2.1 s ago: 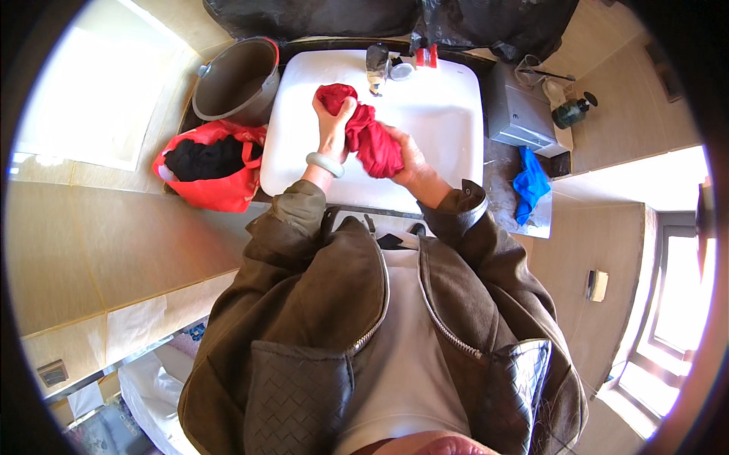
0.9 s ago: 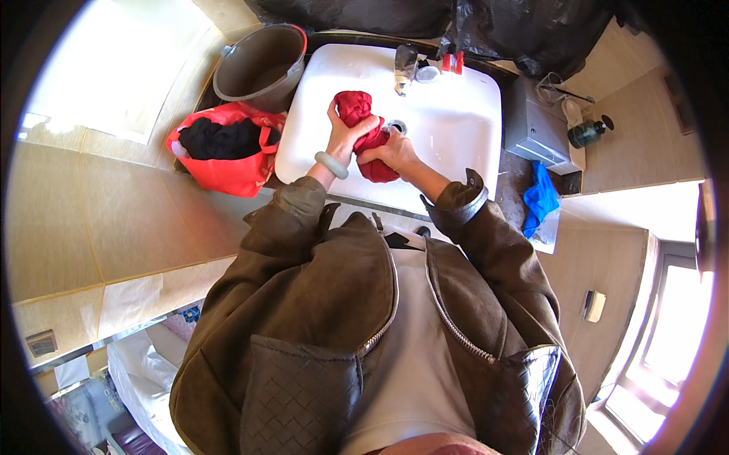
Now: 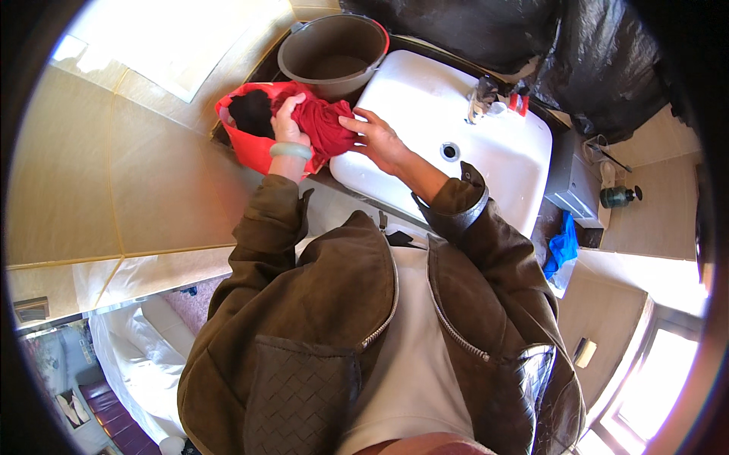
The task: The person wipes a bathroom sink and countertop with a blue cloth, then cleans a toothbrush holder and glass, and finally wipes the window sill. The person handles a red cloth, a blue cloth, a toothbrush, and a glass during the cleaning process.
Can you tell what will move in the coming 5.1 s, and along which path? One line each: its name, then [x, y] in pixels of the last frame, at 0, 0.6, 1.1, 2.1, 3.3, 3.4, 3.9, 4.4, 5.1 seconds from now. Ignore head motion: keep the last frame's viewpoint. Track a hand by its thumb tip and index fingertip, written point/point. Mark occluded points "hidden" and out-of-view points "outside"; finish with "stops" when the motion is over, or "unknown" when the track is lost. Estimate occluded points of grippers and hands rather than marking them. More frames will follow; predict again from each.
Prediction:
dark red cloth: [321, 125] [276, 113] [278, 122] [263, 130] [254, 116] stops
red tote bag with white lettering: [264, 134] [264, 134] [264, 134] [267, 130] [290, 123] stops
blue cloth: [562, 246] [562, 246] [562, 246] [562, 246] [562, 246] [562, 246] [566, 235] [564, 219] [521, 217]
left hand: [296, 94]/[299, 92] [277, 95]/[231, 103] [289, 119]/[246, 103] [259, 110]/[249, 104] [297, 95]/[296, 78] [311, 83]/[307, 64] [482, 204]/[489, 196] [491, 251]/[499, 238] [479, 255]/[493, 240]
right hand: [340, 118]/[347, 110] [316, 159]/[322, 160] [326, 165]/[332, 165] [297, 116]/[321, 114] [387, 193]/[377, 162] [400, 200]/[391, 168] [542, 235]/[563, 227] [554, 221]/[566, 211] [505, 247]/[508, 230]

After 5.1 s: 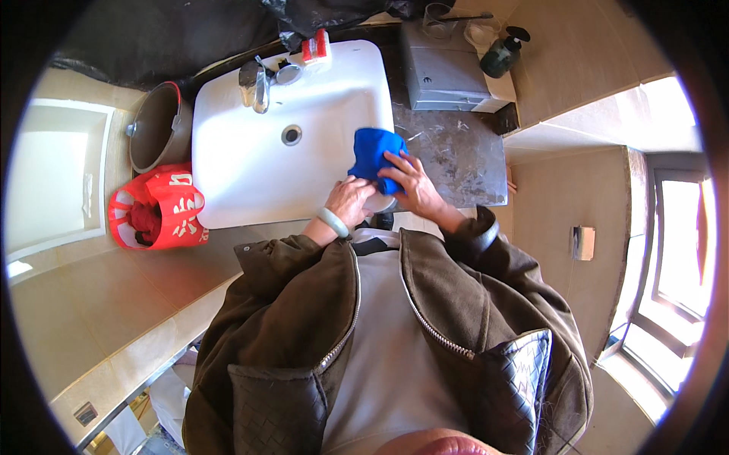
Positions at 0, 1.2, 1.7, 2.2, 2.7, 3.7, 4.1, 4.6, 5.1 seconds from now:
blue cloth: [377, 156] [371, 192] [410, 128] [466, 126] [470, 152] [471, 78] [430, 60] [455, 62] [469, 85]
left hand: [368, 214]/[373, 192] [354, 216]/[352, 197] [373, 207]/[378, 181] [399, 189]/[390, 158] [427, 205]/[444, 184] [417, 125]/[423, 86] [414, 138]/[416, 115] [417, 138]/[417, 123] [410, 135]/[412, 118]
right hand: [393, 190]/[380, 174] [391, 213]/[369, 204] [404, 169]/[397, 141] [454, 154]/[456, 128] [476, 186]/[471, 162] [458, 94]/[470, 75] [411, 82]/[406, 63] [438, 80]/[448, 57] [491, 104]/[479, 87]

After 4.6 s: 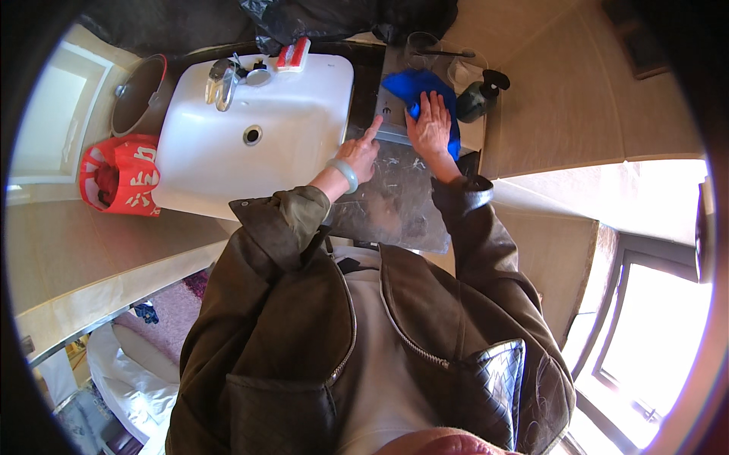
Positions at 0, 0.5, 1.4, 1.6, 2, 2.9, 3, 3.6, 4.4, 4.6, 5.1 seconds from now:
blue cloth: [423, 97] [432, 123] [340, 94] [337, 74] [328, 144] [333, 141] [335, 129] [350, 161] [356, 199] [359, 179] [318, 193]
left hand: [367, 166]/[372, 151] [362, 161]/[368, 145] [340, 192]/[342, 149] [343, 191]/[345, 150] [331, 218]/[339, 198] [323, 225]/[317, 204] [325, 218]/[317, 187] [320, 222]/[308, 193] [321, 222]/[308, 195] [322, 220]/[308, 196] [314, 230]/[305, 214]
right hand: [407, 111]/[422, 90] [455, 147]/[446, 127] [320, 111]/[321, 80] [317, 86]/[322, 67] [322, 176]/[316, 151] [322, 160]/[325, 131] [319, 148]/[333, 118] [344, 145]/[345, 137] [356, 220]/[337, 203] [354, 187]/[349, 161] [327, 220]/[308, 198]

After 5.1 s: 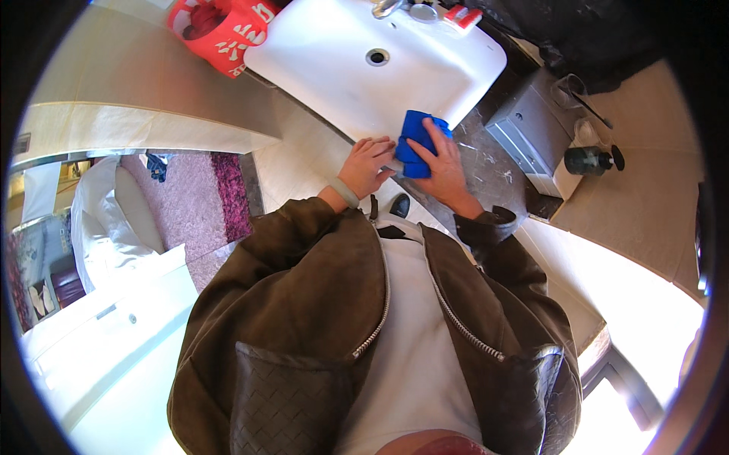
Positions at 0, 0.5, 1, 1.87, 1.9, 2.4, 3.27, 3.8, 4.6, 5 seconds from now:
blue cloth: [419, 142] [377, 131] [303, 67] [295, 80] [295, 80] [280, 50] [307, 22] outside [351, 4] outside
left hand: [391, 173]/[394, 154] [338, 128]/[348, 107] [283, 85]/[278, 59] [264, 96]/[270, 78] [262, 93]/[270, 78] [257, 30]/[253, 19] [265, 39]/[264, 29] [261, 43]/[264, 30] [264, 48]/[267, 37] [264, 50]/[267, 37]
right hand: [411, 172]/[409, 141] [367, 154]/[349, 116] [295, 95]/[279, 67] [288, 103]/[271, 82] [287, 103]/[270, 82] [265, 75]/[266, 44] [289, 39]/[301, 14] outside [335, 21]/outside [360, 12]/outside

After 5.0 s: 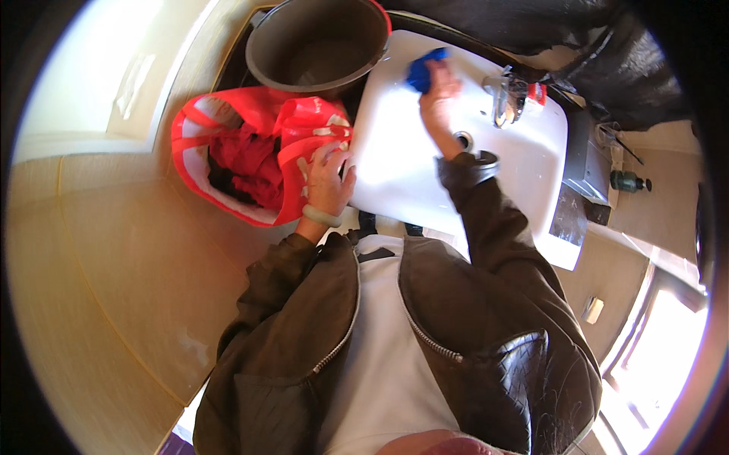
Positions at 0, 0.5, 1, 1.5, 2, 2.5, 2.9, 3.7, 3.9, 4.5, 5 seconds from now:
blue cloth: [426, 72] [449, 79] [354, 112] [379, 137] [493, 204] [409, 146] [423, 155] [401, 114] [384, 140] [376, 103] [421, 81]
left hand: [350, 171]/[349, 155] [296, 131]/[286, 131] [293, 126]/[273, 115] [360, 140]/[363, 131] [395, 191]/[390, 170] [392, 178]/[387, 161] [387, 181]/[382, 167] [384, 178]/[378, 163] [379, 181]/[377, 164] [382, 184]/[381, 178] [379, 185]/[379, 179]
right hand: [424, 89]/[426, 62] [430, 90]/[446, 65] [333, 143]/[336, 105] [355, 170]/[367, 131] [469, 208]/[482, 198] [413, 168]/[392, 151] [413, 185]/[406, 160] [404, 103]/[412, 101] [368, 147]/[387, 120] [373, 122]/[359, 105] [424, 99]/[415, 82]

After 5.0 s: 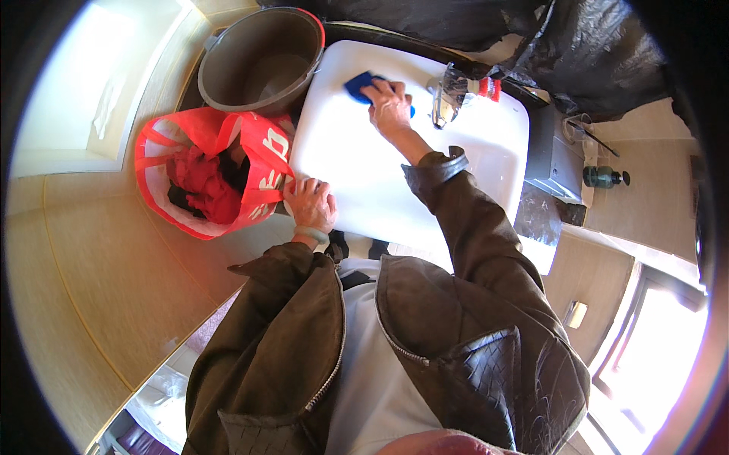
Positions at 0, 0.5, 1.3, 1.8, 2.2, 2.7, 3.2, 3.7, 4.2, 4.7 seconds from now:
blue cloth: [369, 89] [435, 63] [427, 126] [431, 125] [450, 114] [514, 116] [480, 220] [388, 205] [434, 226] [502, 152]
left hand: [328, 195]/[326, 190] [324, 188]/[323, 187] [322, 187]/[320, 188] [316, 186]/[315, 188] [313, 182]/[312, 185] [318, 182]/[316, 185] [331, 189]/[331, 191] [346, 192]/[345, 175] [363, 218]/[370, 193] [373, 232]/[381, 213]
right hand: [372, 106]/[363, 90] [438, 73]/[437, 60] [431, 151]/[431, 131] [433, 144]/[433, 125] [451, 133]/[451, 116] [511, 121]/[517, 104] [470, 224]/[472, 211] [378, 224]/[381, 199] [418, 243]/[430, 221] [490, 164]/[495, 150]

